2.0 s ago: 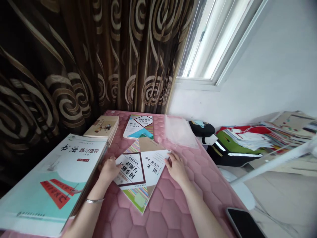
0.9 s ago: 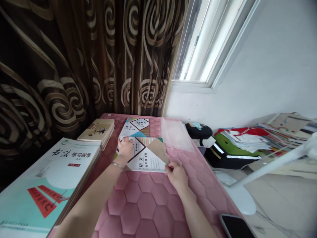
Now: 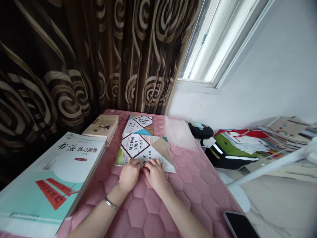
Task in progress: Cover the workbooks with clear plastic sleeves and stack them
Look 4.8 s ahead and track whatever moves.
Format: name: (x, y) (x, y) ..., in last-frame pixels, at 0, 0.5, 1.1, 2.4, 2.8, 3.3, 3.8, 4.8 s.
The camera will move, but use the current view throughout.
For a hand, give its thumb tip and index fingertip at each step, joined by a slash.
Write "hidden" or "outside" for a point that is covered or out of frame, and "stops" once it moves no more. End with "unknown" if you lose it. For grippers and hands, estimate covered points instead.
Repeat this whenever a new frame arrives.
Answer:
white and tan Chinese workbook in a clear sleeve: (146, 151) (146, 152) (146, 152) (145, 151) (145, 151) (143, 155) (141, 171) (145, 158)
left hand: (139, 168)/(140, 171) (130, 167)/(130, 169) (118, 165)/(124, 166) (125, 166)/(131, 168) (133, 169)/(142, 166) (124, 163)/(130, 164) (118, 158)/(119, 152) (154, 191)/(155, 178)
right hand: (145, 168)/(145, 170) (162, 170)/(164, 173) (174, 171)/(170, 173) (171, 171)/(168, 171) (156, 148)/(156, 144) (155, 148)/(157, 145) (154, 170)/(154, 172) (162, 156)/(158, 157)

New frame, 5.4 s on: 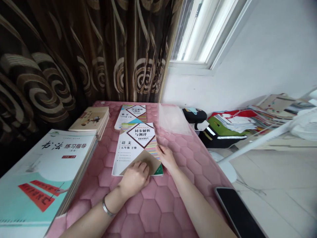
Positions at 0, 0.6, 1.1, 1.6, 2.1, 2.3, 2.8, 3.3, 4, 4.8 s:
left hand: (148, 175)/(149, 169) (141, 164)/(142, 170) (146, 169)/(151, 164) (143, 166)/(146, 160) (144, 166)/(147, 161) (146, 167)/(150, 162) (146, 169)/(152, 163) (149, 172)/(154, 167) stops
right hand: (155, 145)/(151, 146) (157, 145)/(152, 145) (155, 156)/(151, 154) (154, 161)/(150, 150) (156, 164)/(150, 150) (158, 167)/(151, 151) (158, 166)/(153, 151) (165, 169)/(157, 164) (165, 171)/(160, 170) (166, 169)/(161, 174)

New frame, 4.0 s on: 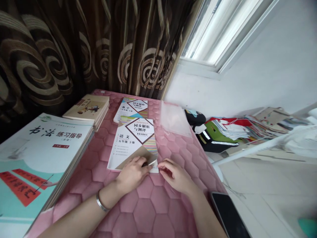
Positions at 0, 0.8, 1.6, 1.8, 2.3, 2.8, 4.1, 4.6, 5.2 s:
left hand: (148, 171)/(152, 167) (147, 171)/(152, 167) (142, 164)/(154, 157) (142, 164)/(150, 160) (141, 166)/(154, 160) (144, 167)/(157, 162) (143, 167)/(155, 163) (144, 170)/(151, 166) (148, 171)/(152, 172)
right hand: (163, 171)/(158, 170) (164, 169)/(158, 173) (155, 158)/(152, 151) (154, 156)/(153, 157) (164, 156)/(160, 157) (161, 166)/(160, 174) (163, 168)/(158, 172) (163, 170)/(162, 169) (163, 170)/(155, 171)

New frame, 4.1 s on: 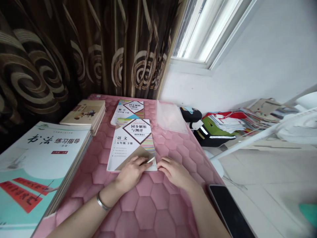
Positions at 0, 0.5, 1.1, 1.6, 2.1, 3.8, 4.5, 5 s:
white and tan Chinese workbook in a clear sleeve: (133, 143) (133, 143) (133, 143) (132, 144) (133, 144) (135, 142) (139, 133) (142, 135)
left hand: (142, 167)/(153, 162) (143, 169)/(150, 165) (146, 170)/(150, 171) (140, 169)/(142, 171) (115, 155)/(115, 150) (119, 143)/(118, 144) (112, 143)/(117, 139) (109, 142)/(114, 139)
right hand: (161, 166)/(157, 170) (161, 168)/(160, 167) (161, 168)/(154, 170) (160, 176)/(155, 171) (122, 157)/(125, 145) (157, 141)/(153, 143) (159, 142)/(154, 142) (162, 143)/(157, 141)

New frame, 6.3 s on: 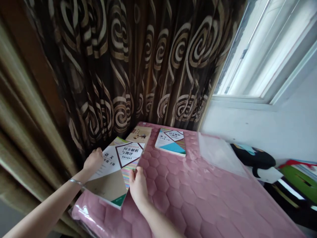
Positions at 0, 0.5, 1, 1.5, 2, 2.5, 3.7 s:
clear plastic book sleeve: (220, 154) (220, 154) (220, 154) (220, 154) (219, 150) (222, 151) (195, 188)
right hand: (133, 170)/(132, 170) (131, 171)/(137, 164) (148, 179)/(144, 182) (184, 170)/(180, 172) (201, 156)/(205, 151) (213, 154)/(211, 154) (207, 177)/(199, 175)

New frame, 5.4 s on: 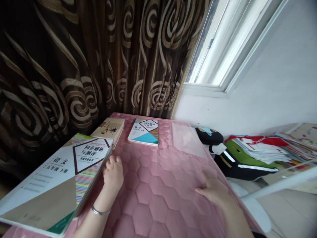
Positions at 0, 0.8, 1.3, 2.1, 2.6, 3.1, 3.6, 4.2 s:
white and blue math workbook: (144, 132) (144, 132) (143, 131) (142, 146) (140, 143) (170, 162) (179, 187) (183, 189)
clear plastic book sleeve: (161, 185) (153, 184) stops
left hand: (117, 167)/(119, 159) (157, 190)/(157, 174) (158, 188)/(157, 174) unknown
right hand: (198, 184)/(199, 173) (163, 150)/(162, 151) (148, 145)/(147, 144) (155, 147)/(157, 150) (148, 144)/(148, 148) (189, 172)/(185, 169) (193, 177)/(193, 181) (201, 185)/(207, 195)

